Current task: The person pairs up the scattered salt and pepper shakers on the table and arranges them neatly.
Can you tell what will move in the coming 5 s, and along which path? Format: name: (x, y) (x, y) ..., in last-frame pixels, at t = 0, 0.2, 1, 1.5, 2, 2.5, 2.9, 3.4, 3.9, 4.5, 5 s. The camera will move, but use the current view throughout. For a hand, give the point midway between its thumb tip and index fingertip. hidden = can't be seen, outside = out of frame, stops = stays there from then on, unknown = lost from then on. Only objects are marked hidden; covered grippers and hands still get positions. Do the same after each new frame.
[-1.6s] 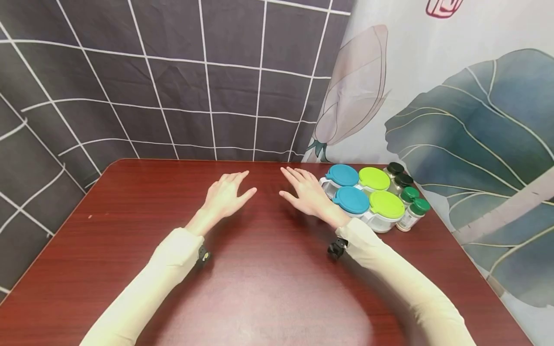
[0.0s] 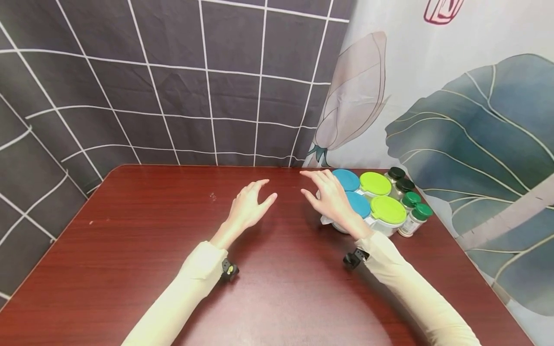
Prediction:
left hand: (275, 187) (278, 188) (287, 187) (297, 187) (304, 187) (312, 189) (317, 189) (319, 193) (325, 194) (330, 195) (333, 197)
right hand: (305, 181) (310, 180) (327, 178) (340, 177) (354, 175) (365, 174) (369, 175) (374, 179) (382, 180) (389, 180) (394, 180)

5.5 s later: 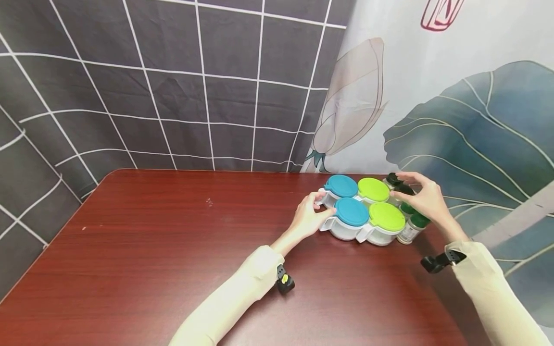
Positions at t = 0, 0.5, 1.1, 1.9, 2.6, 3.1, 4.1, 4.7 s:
left hand: (334, 201) (338, 206) (341, 213) (339, 213) (337, 213) (336, 214) (332, 214) (331, 215)
right hand: (399, 185) (405, 184) (407, 186) (406, 188) (416, 189) (417, 191) (420, 195) (422, 195)

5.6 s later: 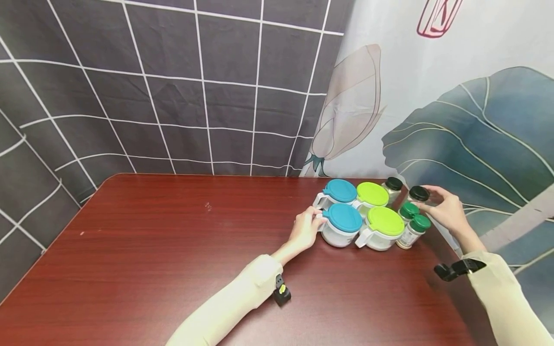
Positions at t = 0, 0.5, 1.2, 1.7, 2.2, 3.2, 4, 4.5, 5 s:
white seasoning pot with blue lid: (342, 225) (340, 224) (335, 223) (329, 221) (323, 220) (310, 217) (298, 212) (289, 208) (282, 204)
glass shaker with black cap: (415, 199) (417, 196) (420, 194) (419, 191) (419, 189) (416, 185) (402, 180) (387, 181) (378, 180)
left hand: (328, 218) (326, 217) (321, 215) (315, 214) (308, 213) (295, 210) (283, 205) (274, 202) (266, 199)
right hand: (424, 197) (425, 193) (428, 190) (429, 186) (429, 183) (427, 177) (413, 173) (397, 174) (387, 174)

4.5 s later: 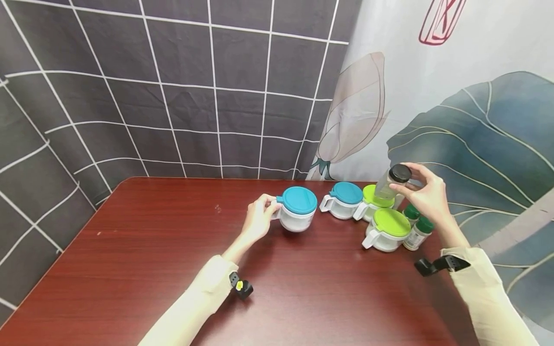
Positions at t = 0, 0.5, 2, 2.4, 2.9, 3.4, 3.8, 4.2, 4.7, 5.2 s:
white seasoning pot with blue lid: (297, 209) (290, 205) (263, 203) (258, 203) (251, 201) (244, 201) (238, 200) (233, 200) (227, 198) (221, 198)
glass shaker with black cap: (392, 183) (383, 182) (337, 183) (326, 184) (314, 187) (303, 189) (292, 190) (287, 191) (277, 191) (269, 193)
left hand: (283, 203) (274, 200) (247, 201) (242, 200) (235, 200) (227, 199) (221, 199) (215, 198) (209, 197) (204, 197)
right hand: (402, 176) (392, 175) (344, 175) (333, 176) (320, 180) (308, 182) (298, 182) (290, 184) (281, 184) (272, 186)

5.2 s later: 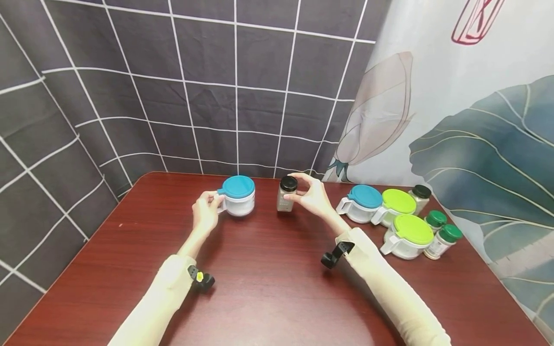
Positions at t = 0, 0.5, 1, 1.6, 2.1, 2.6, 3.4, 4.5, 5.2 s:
white seasoning pot with blue lid: (238, 196) (238, 194) (240, 195) (238, 195) (239, 197) (240, 197) (237, 195) (228, 193) (227, 192)
glass shaker with black cap: (287, 193) (279, 193) (273, 194) (267, 194) (268, 195) (266, 195) (260, 192) (250, 191) (249, 191)
left hand: (222, 195) (222, 194) (224, 193) (223, 194) (225, 196) (225, 198) (222, 195) (211, 195) (210, 194)
right hand: (289, 186) (282, 187) (275, 187) (270, 188) (269, 188) (269, 187) (262, 186) (253, 184) (252, 184)

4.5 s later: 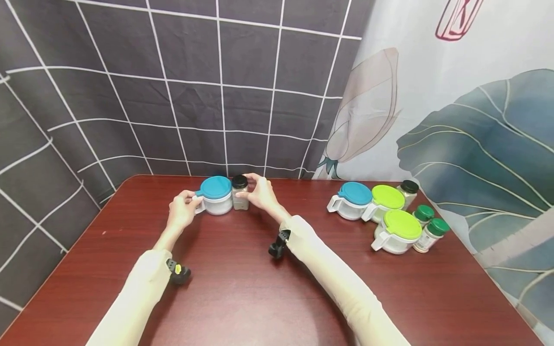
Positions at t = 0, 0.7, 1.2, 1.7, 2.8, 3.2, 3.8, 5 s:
left hand: (199, 197) (198, 196) (198, 195) (198, 195) (197, 190) (197, 188) (200, 185) (230, 189)
right hand: (242, 185) (241, 185) (240, 183) (240, 183) (240, 183) (243, 183) (249, 184) (262, 185)

